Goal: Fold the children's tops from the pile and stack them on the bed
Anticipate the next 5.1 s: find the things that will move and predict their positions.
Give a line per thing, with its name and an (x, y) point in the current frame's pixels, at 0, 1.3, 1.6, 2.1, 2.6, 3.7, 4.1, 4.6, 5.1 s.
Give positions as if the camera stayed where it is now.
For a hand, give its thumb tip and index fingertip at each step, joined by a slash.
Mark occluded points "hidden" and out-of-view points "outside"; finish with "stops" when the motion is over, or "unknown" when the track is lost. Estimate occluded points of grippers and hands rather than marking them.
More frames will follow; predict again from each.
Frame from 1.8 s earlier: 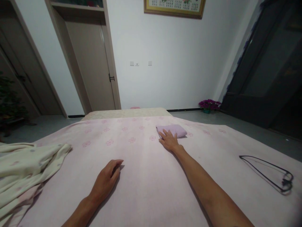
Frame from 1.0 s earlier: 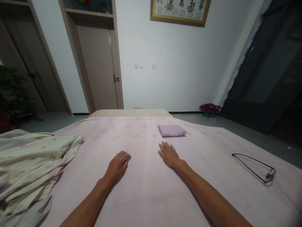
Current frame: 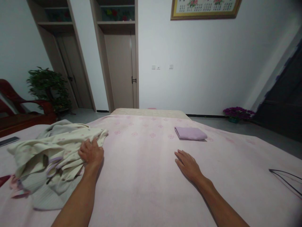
cream patterned child's top with purple collar: (64, 145) (124, 158) (129, 159) (147, 166) (150, 170) (157, 159) (158, 158) (156, 157) (159, 153)
left hand: (98, 146)/(96, 139) (151, 160)/(154, 156) (138, 166)/(140, 157) (150, 156)/(151, 157) (149, 162)/(151, 159) (144, 159)/(143, 163) (145, 162)/(147, 151) (138, 154)/(140, 151) (138, 157)/(142, 154)
right hand: (178, 160)/(175, 154) (177, 160)/(176, 154) (178, 160)/(175, 154) (178, 160)/(175, 154) (179, 167)/(174, 165) (192, 159)/(188, 158) (186, 159)/(184, 154) (186, 158)/(183, 153) (190, 152)/(187, 151)

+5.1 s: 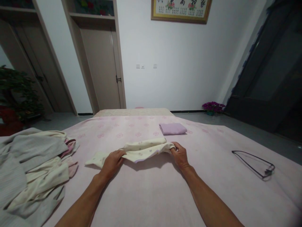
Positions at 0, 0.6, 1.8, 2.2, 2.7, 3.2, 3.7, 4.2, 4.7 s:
cream patterned child's top with purple collar: (143, 151) (141, 149) (145, 164) stops
left hand: (122, 158)/(127, 155) (98, 106)/(98, 111) (139, 147)/(139, 141) (139, 147)/(139, 140) (140, 148)/(143, 143) (142, 149)/(143, 141) stops
right hand: (170, 146)/(169, 145) (179, 116)/(178, 117) (184, 136)/(180, 134) (193, 143)/(188, 138) (159, 134)/(158, 134) (153, 133)/(153, 133) (162, 143)/(165, 138) (187, 142)/(189, 140) (190, 141)/(189, 140)

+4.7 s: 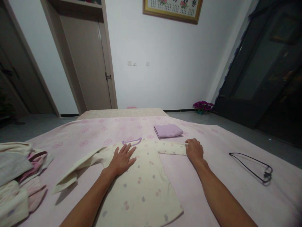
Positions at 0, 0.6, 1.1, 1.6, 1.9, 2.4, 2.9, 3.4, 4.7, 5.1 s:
cream patterned child's top with purple collar: (139, 178) (139, 180) (139, 180) (132, 182) stops
left hand: (134, 159)/(135, 148) (134, 159)/(135, 148) (134, 158)/(135, 148) (98, 157)/(101, 148) (76, 160)/(75, 162) (51, 175)/(59, 171) (63, 165)/(59, 156) (42, 185)/(49, 167) (88, 162)/(90, 162) (107, 159)/(106, 153)
right hand: (188, 144)/(186, 143) (161, 161)/(165, 150) (161, 151)/(163, 147) (151, 159)/(149, 150) stops

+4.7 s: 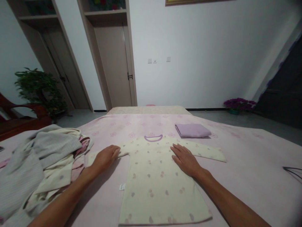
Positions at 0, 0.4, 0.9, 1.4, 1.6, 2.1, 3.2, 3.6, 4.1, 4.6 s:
left hand: (118, 150)/(119, 150) (132, 151)/(131, 145) (147, 147)/(142, 139) (147, 147)/(142, 139) (147, 147)/(142, 139) (146, 146)/(142, 139) (148, 179)/(148, 164) (147, 179)/(148, 168) outside/(166, 219) (161, 208)/(166, 209)
right hand: (173, 156)/(171, 148) (174, 156)/(172, 148) (174, 156)/(173, 149) (163, 144)/(164, 138) (164, 143)/(165, 136) (157, 150)/(160, 142) (174, 164)/(172, 156) (176, 185)/(173, 181) (197, 226)/(183, 216) (194, 222)/(183, 213)

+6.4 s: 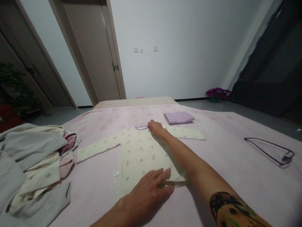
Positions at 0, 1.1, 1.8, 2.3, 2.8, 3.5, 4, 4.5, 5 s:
cream patterned child's top with purple collar: (146, 153) (147, 156) (147, 156) (147, 155) (148, 154) (151, 156) (151, 159) (159, 157) (160, 157)
left hand: (166, 195)/(172, 191) (151, 161)/(152, 153) (117, 151)/(121, 147) unknown
right hand: (151, 126)/(149, 127) (149, 148)/(151, 139) (147, 167)/(145, 152) (138, 193)/(132, 171) (140, 194)/(133, 174) (148, 155)/(146, 153) (152, 133)/(151, 131) (157, 114)/(156, 112) (157, 125)/(154, 124)

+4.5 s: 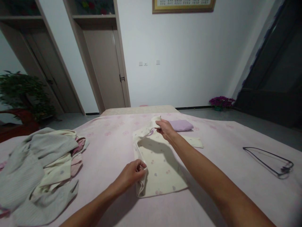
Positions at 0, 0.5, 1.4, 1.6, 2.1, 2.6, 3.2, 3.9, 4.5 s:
left hand: (145, 172)/(145, 170) (142, 157)/(142, 148) (135, 138)/(134, 133) (135, 137)/(136, 134) (136, 135)/(136, 133) (138, 137)/(138, 132) (146, 142)/(142, 136) (159, 175)/(158, 160) (155, 158)/(157, 153)
right hand: (155, 122)/(155, 121) (155, 131)/(152, 131) (144, 175)/(145, 175) (145, 175)/(146, 175) (147, 177)/(147, 177) (145, 178)/(147, 179) (146, 188)/(147, 185) (185, 140)/(184, 135) (198, 142)/(200, 136)

